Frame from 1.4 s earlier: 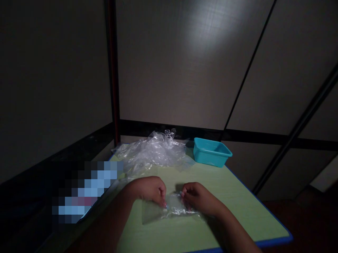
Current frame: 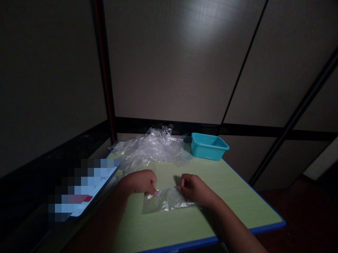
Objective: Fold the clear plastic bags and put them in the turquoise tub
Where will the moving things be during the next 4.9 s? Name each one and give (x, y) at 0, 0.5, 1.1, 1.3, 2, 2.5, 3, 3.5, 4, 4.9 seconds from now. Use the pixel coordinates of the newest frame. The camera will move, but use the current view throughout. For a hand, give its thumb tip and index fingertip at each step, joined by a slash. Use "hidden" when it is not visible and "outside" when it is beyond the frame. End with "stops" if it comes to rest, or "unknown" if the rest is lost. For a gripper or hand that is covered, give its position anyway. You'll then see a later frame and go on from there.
clear plastic bag: (171, 200) (170, 199) (170, 198) (171, 198) (172, 198) (179, 198) (183, 197) (183, 197) (184, 196) (182, 193)
left hand: (155, 194)/(151, 193) (154, 195)/(148, 192) (174, 177)/(176, 165) (175, 183)/(178, 168) (179, 191)/(176, 174) (181, 194)/(177, 173) unknown
right hand: (180, 190)/(184, 189) (180, 189)/(184, 189) (182, 189)/(184, 188) (181, 188)/(183, 188) (181, 188)/(182, 188) (202, 188)/(201, 183) (217, 217)/(218, 209) (218, 208)/(219, 207) (220, 198)/(222, 204) (182, 238)/(181, 203)

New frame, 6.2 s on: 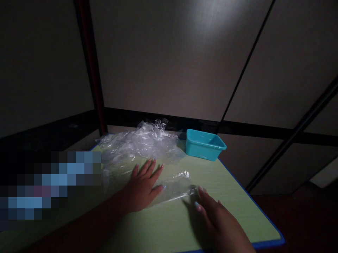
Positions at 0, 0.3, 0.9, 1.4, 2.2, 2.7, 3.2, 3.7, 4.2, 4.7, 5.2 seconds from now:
right hand: (199, 207)/(196, 190) (203, 196)/(195, 189) (207, 195)/(208, 200) (207, 199)/(207, 207) (203, 204)/(202, 201) (207, 195)/(206, 201) (209, 197)/(207, 200) (158, 250)/(157, 201) (160, 235)/(168, 197) (195, 211)/(196, 189) (152, 229)/(160, 189)

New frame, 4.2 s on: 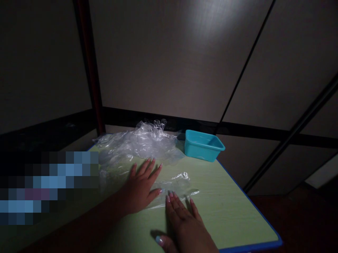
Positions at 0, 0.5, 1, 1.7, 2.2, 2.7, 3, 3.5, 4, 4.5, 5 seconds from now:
clear plastic bag: (164, 193) (164, 193) (164, 192) (161, 191) (161, 192) (161, 193) (160, 192) (161, 194) (161, 193) (162, 197) (162, 206)
left hand: (158, 189)/(162, 167) (157, 188)/(161, 167) (156, 183)/(163, 166) (180, 199)/(180, 175) (185, 205)/(181, 184) (155, 212)/(159, 187) (145, 207)/(148, 183) (145, 212)/(151, 187) (143, 208)/(142, 183) (169, 204)/(175, 180) (176, 218)/(184, 191)
right hand: (157, 238)/(166, 198) (193, 213)/(194, 190) (149, 232)/(158, 191) (157, 219)/(156, 192) (158, 218)/(154, 190) (152, 221)/(163, 189) (151, 222)/(162, 188) (155, 228)/(163, 193) (152, 231)/(159, 194) (190, 205)/(187, 187) (200, 198)/(205, 198)

